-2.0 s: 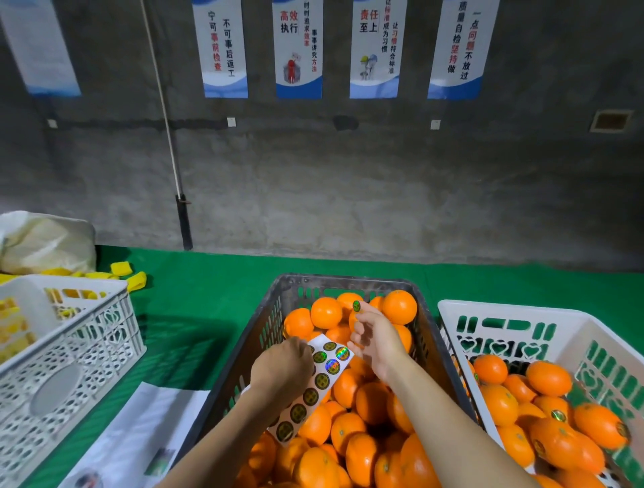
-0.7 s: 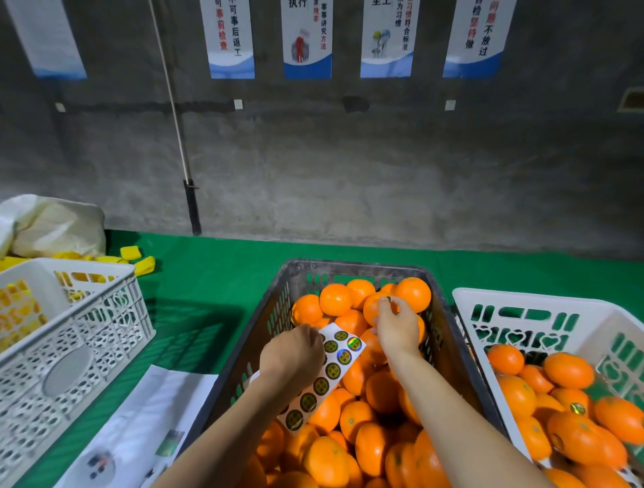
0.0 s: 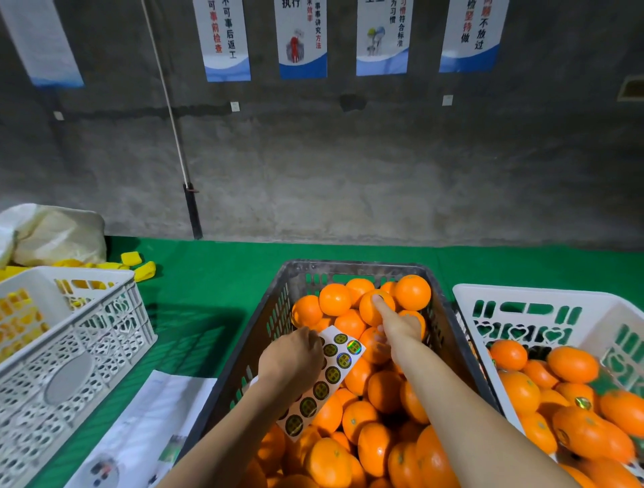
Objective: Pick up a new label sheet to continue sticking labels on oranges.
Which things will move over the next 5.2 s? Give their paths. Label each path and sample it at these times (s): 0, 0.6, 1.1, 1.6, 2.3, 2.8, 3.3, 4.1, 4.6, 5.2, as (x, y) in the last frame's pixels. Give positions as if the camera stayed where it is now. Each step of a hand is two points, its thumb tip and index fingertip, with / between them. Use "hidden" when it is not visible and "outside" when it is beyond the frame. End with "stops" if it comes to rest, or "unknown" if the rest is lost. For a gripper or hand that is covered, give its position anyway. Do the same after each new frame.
white sheet of round labels: (317, 381) (317, 372) (330, 365) (337, 354) (346, 353) (329, 381) (322, 385) (321, 370) (321, 379) (328, 376)
orange: (376, 307) (384, 301) (527, 334) hidden hidden hidden hidden hidden hidden hidden
round holographic sticker: (389, 299) (390, 295) (518, 339) hidden hidden hidden hidden hidden hidden hidden
left hand: (315, 330)/(311, 339) (312, 321)/(307, 342) (325, 322)/(318, 335) (327, 318)/(328, 343) (348, 342)/(345, 343) (329, 354)/(308, 363) (329, 360)/(306, 366) (319, 349)/(313, 355) (310, 351)/(304, 365) (308, 355)/(299, 354)
right hand: (375, 296)/(383, 321) (376, 290)/(366, 313) (521, 330)/(468, 320) (360, 316)/(361, 296) (372, 321)/(374, 325) (351, 348)/(345, 335) (345, 358)/(336, 345) (348, 338)/(344, 341) (341, 347)/(334, 352) (391, 304)/(411, 289)

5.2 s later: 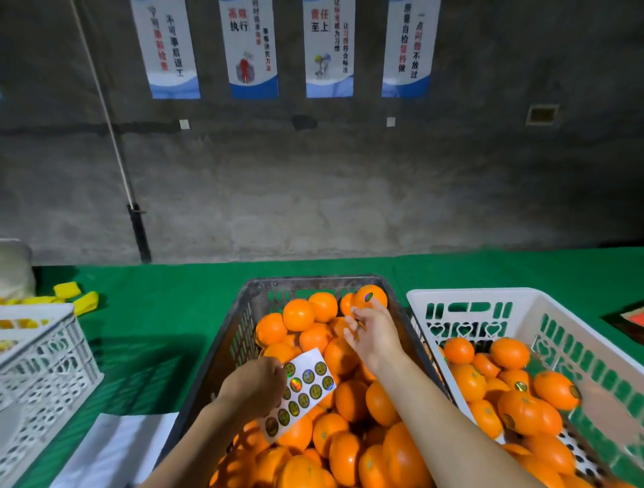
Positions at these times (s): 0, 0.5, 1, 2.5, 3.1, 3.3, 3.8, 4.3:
white sheet of round labels: (296, 392) (298, 395) (298, 398) (299, 394) (301, 378) (301, 382) (299, 386) (299, 355)
orange: (370, 300) (370, 300) (370, 301) (449, 318) (467, 382) stops
left hand: (274, 374)/(265, 374) (280, 375)/(275, 377) (280, 378)/(273, 377) (285, 369)/(280, 369) (283, 347)/(279, 371) (286, 348)/(280, 370) (290, 355)/(297, 360) (277, 344)/(276, 355)
right hand: (351, 314)/(369, 298) (340, 307)/(369, 295) (348, 320)/(378, 289) (467, 321)/(413, 299) (326, 331)/(315, 317) (318, 343)/(306, 330) (306, 345)/(300, 351) (318, 317)/(313, 325)

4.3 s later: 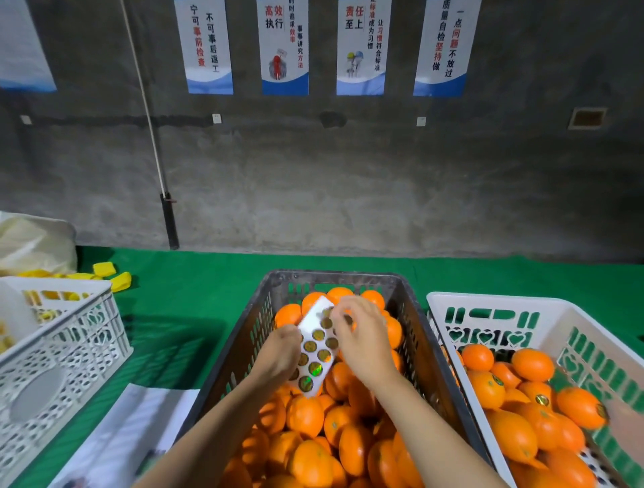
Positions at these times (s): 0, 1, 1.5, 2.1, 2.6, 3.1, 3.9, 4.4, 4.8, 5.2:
white sheet of round labels: (316, 346) (304, 323) (309, 325) (290, 305) (306, 317) (310, 323) (327, 323) (337, 319) (348, 314) (341, 318)
orange: (312, 463) (312, 463) (311, 469) (322, 364) (442, 312) (503, 369) stops
round holographic sticker: hidden (303, 454) (303, 456) hidden hidden hidden (502, 381) stops
left hand: (295, 334)/(294, 344) (282, 314)/(286, 332) (283, 319)/(288, 336) (270, 306)/(272, 324) (286, 311)/(286, 331) (288, 316)/(292, 337) (311, 315)/(320, 334) (312, 325)/(315, 347) (319, 328)/(314, 337) (314, 323)/(313, 341)
right hand: (337, 311)/(331, 319) (300, 446)/(298, 446) (284, 461)/(297, 426) (320, 337)/(325, 376) (458, 311)/(401, 296) (446, 315)/(409, 305) (324, 324)/(320, 324) (329, 320)/(326, 315) (343, 312)/(338, 308) (337, 315)/(334, 311)

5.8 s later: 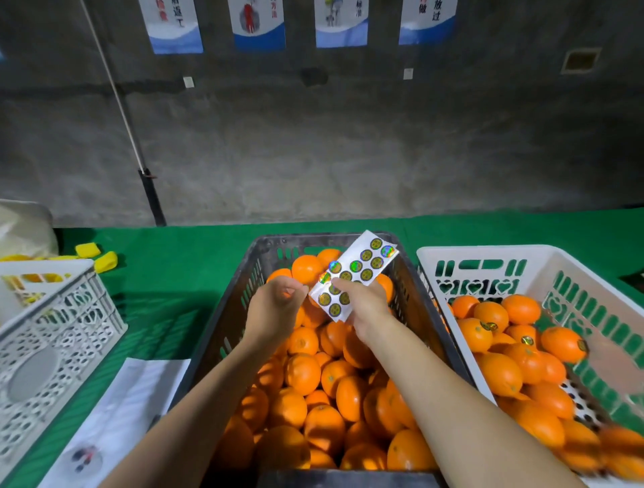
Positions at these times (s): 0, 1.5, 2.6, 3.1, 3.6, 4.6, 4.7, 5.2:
white sheet of round labels: (352, 274) (370, 257) (316, 269) (296, 262) (307, 269) (320, 312) (316, 311) (314, 308)
orange: (401, 402) (413, 403) (312, 288) (310, 283) (421, 260) (457, 300) stops
round holographic sticker: hidden hidden (299, 293) hidden hidden (455, 287) stops
left hand: (306, 285)/(304, 299) (432, 426)/(430, 366) (336, 284)/(331, 293) (328, 301)/(318, 300) (293, 283)/(294, 268) (308, 290)/(306, 303) (305, 292)/(310, 299) (298, 291)/(294, 295)
right hand: (330, 282)/(337, 274) (355, 268)/(357, 257) (347, 256)/(341, 270) (301, 278)/(311, 290) (441, 258)/(396, 254) (324, 287)/(316, 281) (326, 286)/(320, 279) (324, 286)/(318, 285)

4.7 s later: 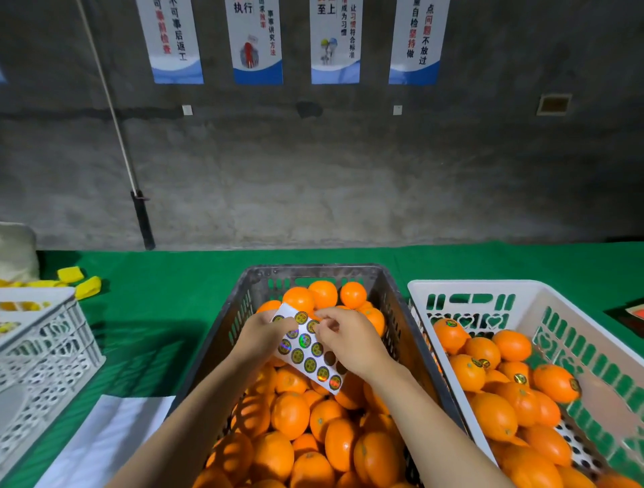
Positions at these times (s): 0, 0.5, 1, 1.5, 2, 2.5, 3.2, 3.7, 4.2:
white sheet of round labels: (306, 348) (304, 345) (282, 322) (292, 329) (295, 334) (294, 338) (279, 318) (270, 308) (307, 328)
orange: (351, 392) (351, 392) (351, 392) (351, 392) (351, 392) (341, 392) (343, 377) (376, 284) (451, 344)
round holographic sticker: hidden hidden (259, 303) (273, 306) (277, 309) (276, 314) (262, 297) (247, 294) (293, 303)
left hand: (295, 328)/(300, 335) (288, 327)/(283, 330) (254, 315)/(258, 316) (266, 318)/(270, 325) (271, 318)/(273, 328) (270, 325)/(271, 332) (255, 307)/(261, 316) (240, 305)/(251, 315) (282, 306)/(286, 328)
right hand: (317, 322)/(311, 314) (314, 322)/(308, 321) (344, 357)/(345, 357) (353, 370)/(347, 369) (349, 367)/(354, 355) (347, 381)/(343, 371) (338, 377)/(336, 360) (370, 276)/(372, 293) (412, 289)/(428, 304)

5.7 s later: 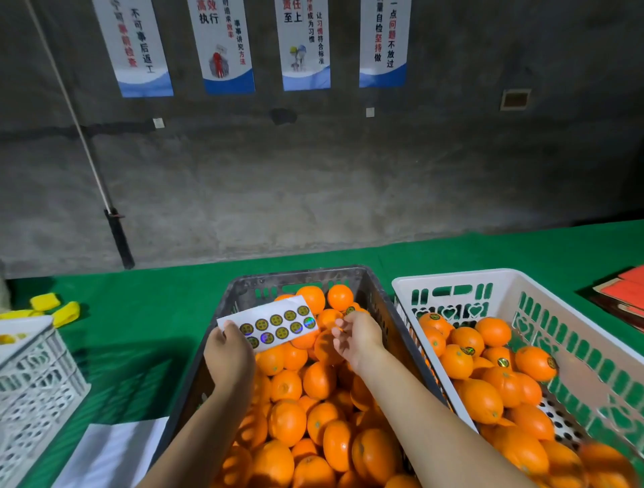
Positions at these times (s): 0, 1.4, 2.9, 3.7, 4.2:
white sheet of round labels: (268, 325) (270, 320) (281, 323) (285, 327) (285, 320)
round holographic sticker: (349, 312) (362, 326) (362, 320) hidden hidden
left hand: (227, 325)/(243, 333) (228, 324)/(244, 330) (238, 321)/(255, 326) (243, 319)/(260, 326) (240, 314)/(260, 323)
right hand: (345, 321)/(337, 319) (341, 327)/(358, 325) (328, 337)/(361, 307) (355, 343)/(360, 317) (354, 329)/(359, 307)

